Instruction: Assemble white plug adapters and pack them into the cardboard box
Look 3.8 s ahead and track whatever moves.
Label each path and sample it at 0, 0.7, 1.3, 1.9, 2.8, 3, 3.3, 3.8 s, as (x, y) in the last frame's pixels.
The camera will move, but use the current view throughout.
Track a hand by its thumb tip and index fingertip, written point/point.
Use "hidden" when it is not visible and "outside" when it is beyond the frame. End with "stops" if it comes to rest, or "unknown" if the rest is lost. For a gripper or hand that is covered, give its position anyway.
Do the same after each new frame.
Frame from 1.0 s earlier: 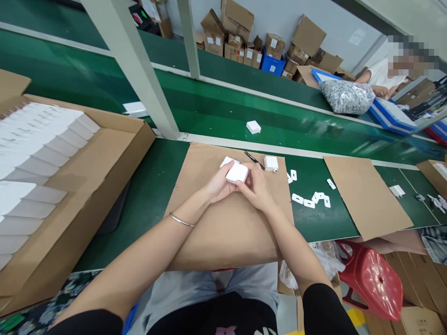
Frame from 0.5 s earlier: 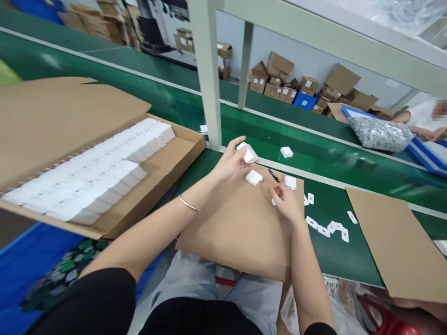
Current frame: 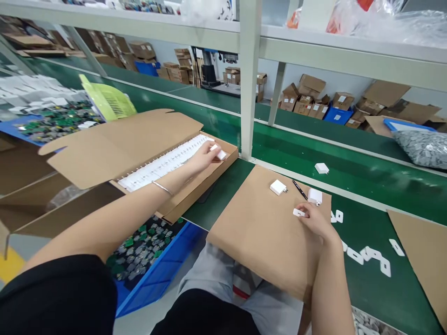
white plug adapter: (218, 152) (194, 167) stops
white plug adapter: (278, 187) (278, 187) (287, 190) (291, 203) (289, 203) (287, 200) (282, 196) (282, 198)
white plug adapter: (239, 144) (239, 144) (239, 144) (276, 157) (279, 185) stops
small white end cap: (299, 213) (296, 208) (297, 201) (299, 196) (297, 199) (297, 198) (298, 196) (301, 197)
left hand: (222, 148)/(220, 148) (200, 167)/(194, 163) (291, 195)/(281, 191) (274, 164)/(268, 151) (288, 208)/(279, 206) (288, 204)/(281, 198) (283, 203)/(280, 186) (285, 203)/(288, 198)
right hand: (301, 217)/(296, 211) (296, 210)/(297, 206) (296, 205)/(298, 203) (299, 199)/(300, 199) (297, 199)/(299, 203) (298, 197)/(301, 201) (296, 198)/(298, 201) (300, 198)/(302, 199)

